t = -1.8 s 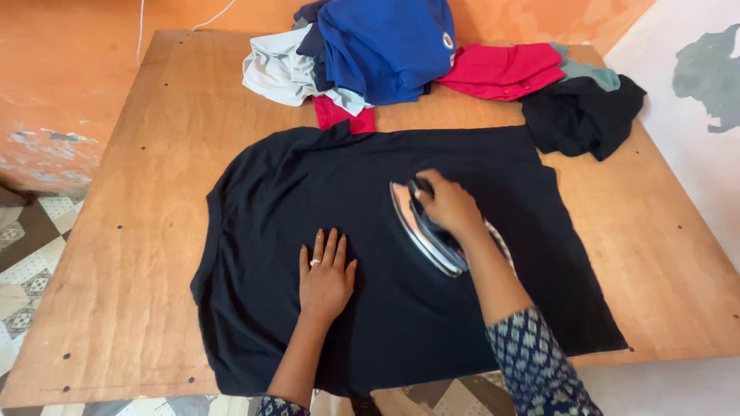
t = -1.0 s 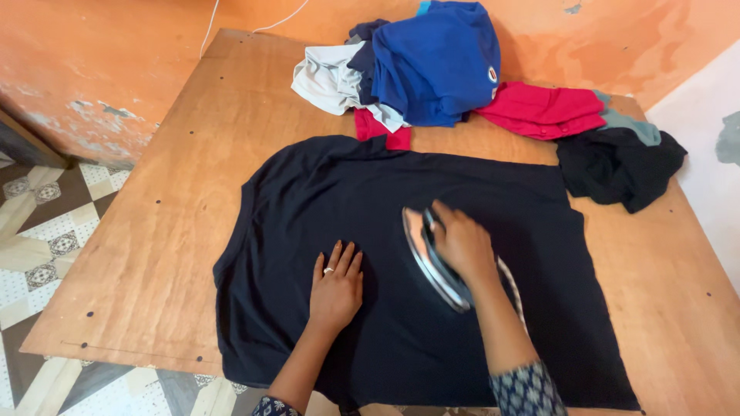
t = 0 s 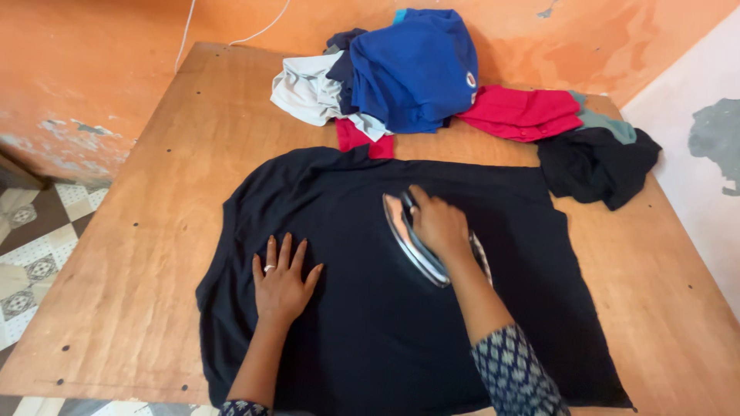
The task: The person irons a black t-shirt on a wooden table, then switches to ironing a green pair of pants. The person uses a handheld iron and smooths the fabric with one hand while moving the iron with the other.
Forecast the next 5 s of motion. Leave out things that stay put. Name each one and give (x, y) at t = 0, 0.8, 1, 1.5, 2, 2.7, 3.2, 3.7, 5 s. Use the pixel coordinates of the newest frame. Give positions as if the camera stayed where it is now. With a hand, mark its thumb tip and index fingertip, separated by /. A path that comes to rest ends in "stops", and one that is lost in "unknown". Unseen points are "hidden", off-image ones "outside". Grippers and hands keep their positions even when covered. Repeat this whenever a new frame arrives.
chrome clothes iron with black handle: (417, 239) (384, 270) (379, 243) (425, 307) (506, 244) (552, 282) (537, 329) (530, 258) (447, 286)
left hand: (319, 265)/(301, 240) (324, 277)/(300, 247) (323, 279)/(299, 249) (322, 267)/(298, 239) (407, 264)/(391, 235) (408, 265)/(392, 237) (368, 288)/(350, 258) (358, 295)/(340, 267) (329, 291)/(307, 263)
right hand: (414, 210)/(414, 187) (375, 243)/(372, 218) (372, 214)/(371, 188) (421, 285)/(417, 257) (512, 216)/(519, 192) (565, 251)/(575, 232) (540, 298)/(545, 270) (538, 227)/(545, 207) (441, 259)/(438, 233)

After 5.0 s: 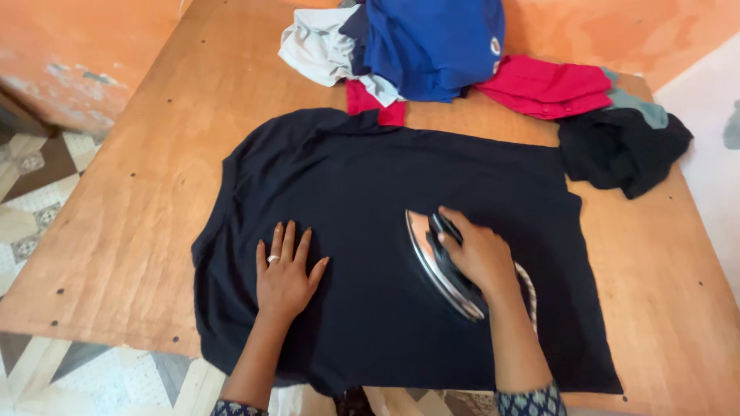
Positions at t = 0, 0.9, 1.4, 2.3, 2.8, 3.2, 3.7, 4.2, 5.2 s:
chrome clothes iron with black handle: (446, 265) (423, 242) (400, 286) (476, 266) (485, 260) (485, 270) (482, 277) (426, 261) (499, 256)
left hand: (326, 259)/(306, 229) (311, 258)/(303, 236) (315, 258)/(303, 232) (373, 237)/(351, 206) (373, 235)/(348, 204) (373, 235)/(348, 205) (367, 236)/(348, 208) (362, 235)/(351, 210) (371, 237)/(355, 209)
right hand: (443, 238)/(443, 211) (414, 209)/(418, 186) (391, 257)/(390, 230) (475, 230)/(483, 210) (487, 222)/(495, 202) (488, 233)/(496, 213) (487, 241)/(495, 221) (424, 228)/(428, 204) (505, 219)/(517, 201)

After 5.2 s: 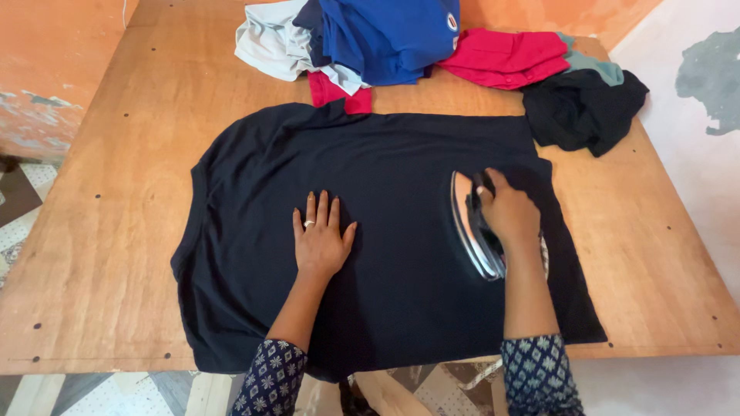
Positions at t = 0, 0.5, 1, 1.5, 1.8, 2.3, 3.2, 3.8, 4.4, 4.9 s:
chrome clothes iron with black handle: (479, 225) (463, 234) (479, 247) (491, 241) (444, 261) (456, 216) (438, 229) (444, 252) (418, 204) (518, 235)
left hand: (354, 224)/(334, 198) (378, 228)/(353, 201) (379, 227)/(352, 200) (379, 227)/(354, 199) (382, 236)/(355, 203) (381, 235)/(354, 203) (372, 230)/(350, 202) (349, 227)/(326, 199) (313, 222)/(289, 198) (312, 221)/(289, 197)
right hand: (480, 188)/(490, 169) (464, 196)/(471, 177) (478, 217)/(487, 195) (489, 209)/(504, 189) (441, 231)/(444, 208) (453, 178)/(460, 160) (434, 196)/(439, 176) (439, 217)/(445, 193) (414, 169)/(419, 148) (527, 198)/(541, 182)

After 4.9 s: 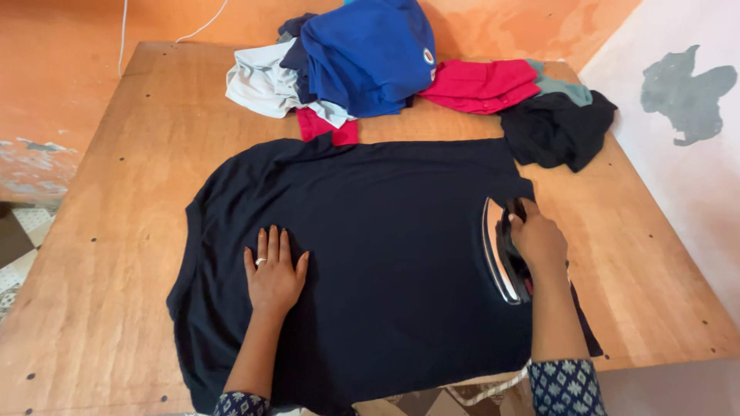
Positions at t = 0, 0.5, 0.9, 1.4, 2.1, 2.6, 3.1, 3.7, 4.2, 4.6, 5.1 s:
chrome clothes iron with black handle: (508, 252) (501, 276) (520, 252) (520, 265) (498, 264) (445, 286) (398, 216) (409, 273) (475, 229) (517, 270) (501, 288)
left hand: (305, 253)/(281, 231) (304, 252)/(280, 230) (305, 255)/(281, 232) (305, 252)/(280, 231) (301, 253)/(276, 234) (301, 256)/(272, 234) stops
right hand: (513, 216)/(524, 200) (505, 241)/(515, 223) (529, 218)/(541, 205) (526, 230)/(536, 213) (501, 229)/(509, 210) (444, 259)/(446, 233) (391, 184)/(391, 161) (399, 246)/(395, 219) (478, 193)/(486, 175) (521, 234)/(529, 215) (504, 252)/(512, 229)

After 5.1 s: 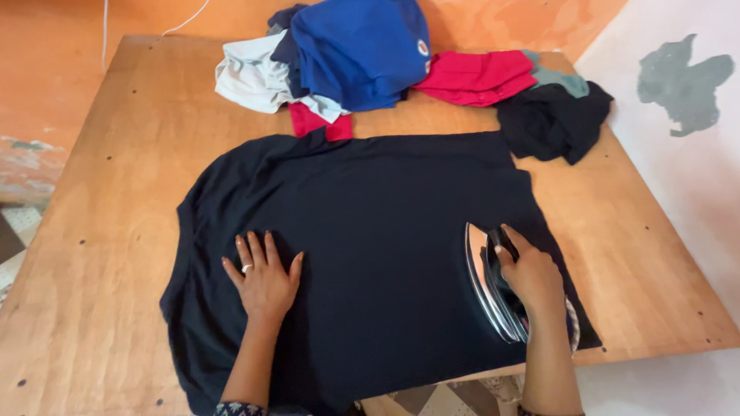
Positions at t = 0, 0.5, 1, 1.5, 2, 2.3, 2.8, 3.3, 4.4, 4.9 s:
chrome clothes iron with black handle: (498, 283) (531, 251) (488, 254) (488, 274) (404, 223) (407, 208) (370, 252) (331, 195) (448, 218) (534, 253)
left hand: (298, 254)/(263, 234) (303, 259)/(265, 237) (300, 259)/(267, 237) (301, 259)/(269, 237) (321, 254)/(292, 231) (323, 251)/(294, 229) (270, 234)/(243, 211) (267, 237)/(240, 215) (253, 235)/(242, 215) (251, 234)/(241, 214)
right hand: (501, 247)/(509, 224) (540, 215)/(549, 198) (493, 218)/(500, 198) (487, 240)/(492, 217) (396, 190)/(396, 168) (399, 174)/(401, 152) (356, 226)/(348, 201) (312, 163)/(311, 145) (441, 185)/(447, 164) (539, 217)/(548, 200)

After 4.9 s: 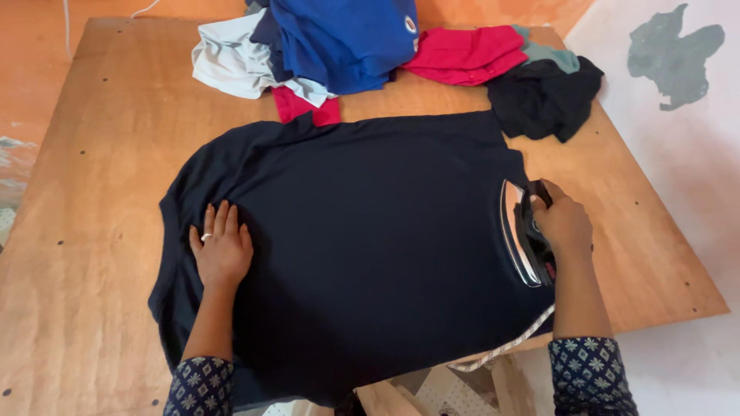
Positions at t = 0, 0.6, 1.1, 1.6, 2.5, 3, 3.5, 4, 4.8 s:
chrome clothes iron with black handle: (528, 235) (524, 266) (485, 272) (488, 207) (469, 206) (449, 263) (477, 210) (488, 202) (443, 253)
left hand: (242, 226)/(230, 206) (243, 226)/(230, 205) (250, 228)/(240, 205) (284, 240)/(270, 217) (301, 251)/(275, 228) (301, 251)/(275, 230) (301, 253)/(278, 231) (302, 252)/(281, 230) (307, 250)/(283, 228)
right hand: (533, 199)/(542, 180) (533, 230)/(545, 212) (490, 235)/(498, 212) (493, 168)/(504, 154) (469, 168)/(475, 149) (444, 234)/(442, 208) (472, 176)/(476, 155) (491, 162)/(498, 145) (437, 219)/(437, 195)

